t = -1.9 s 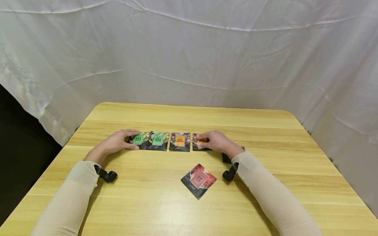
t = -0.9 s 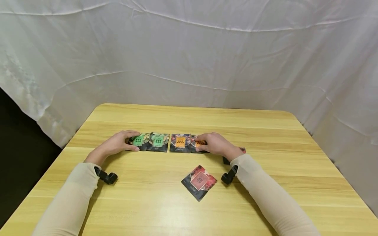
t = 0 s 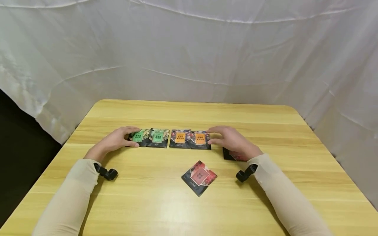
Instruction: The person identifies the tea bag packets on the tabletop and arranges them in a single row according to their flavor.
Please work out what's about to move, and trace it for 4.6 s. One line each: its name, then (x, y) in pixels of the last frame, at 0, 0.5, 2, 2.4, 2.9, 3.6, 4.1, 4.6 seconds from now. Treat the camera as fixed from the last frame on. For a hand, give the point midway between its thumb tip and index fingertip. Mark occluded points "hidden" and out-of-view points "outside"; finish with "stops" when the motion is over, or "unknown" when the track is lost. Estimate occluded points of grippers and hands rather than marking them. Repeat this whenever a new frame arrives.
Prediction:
red tea packet: (236, 151) (236, 151) (236, 150) (237, 149) (238, 147) (239, 145) (238, 144) (234, 143)
right hand: (209, 137) (226, 139) (237, 146) (237, 146) (235, 144) (237, 142) (235, 142) (231, 140)

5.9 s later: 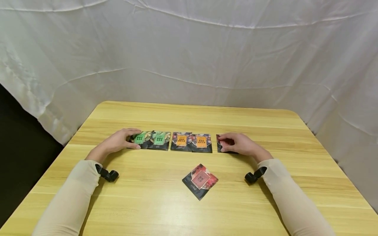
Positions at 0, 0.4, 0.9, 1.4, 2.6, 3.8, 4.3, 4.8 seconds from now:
red tea packet: (200, 182) (200, 182) (200, 182) (200, 182) (200, 182) (200, 182) (203, 182) (213, 178)
right hand: (220, 144) (218, 144) (217, 145) (217, 144) (206, 158) (195, 178) (198, 178) (209, 175)

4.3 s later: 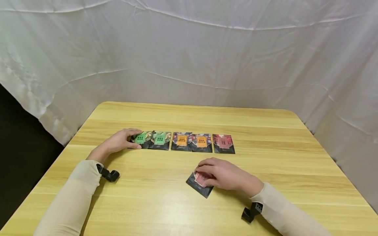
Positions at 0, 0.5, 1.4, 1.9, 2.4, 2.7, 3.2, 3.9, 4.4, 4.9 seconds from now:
red tea packet: (204, 181) (213, 177) (234, 175) (240, 173) (246, 171) (246, 170) (253, 165) (254, 156) (251, 150) (247, 146)
right hand: (199, 177) (210, 174) (227, 174) (235, 172) (241, 169) (241, 171) (249, 164) (250, 155) (247, 148) (242, 144)

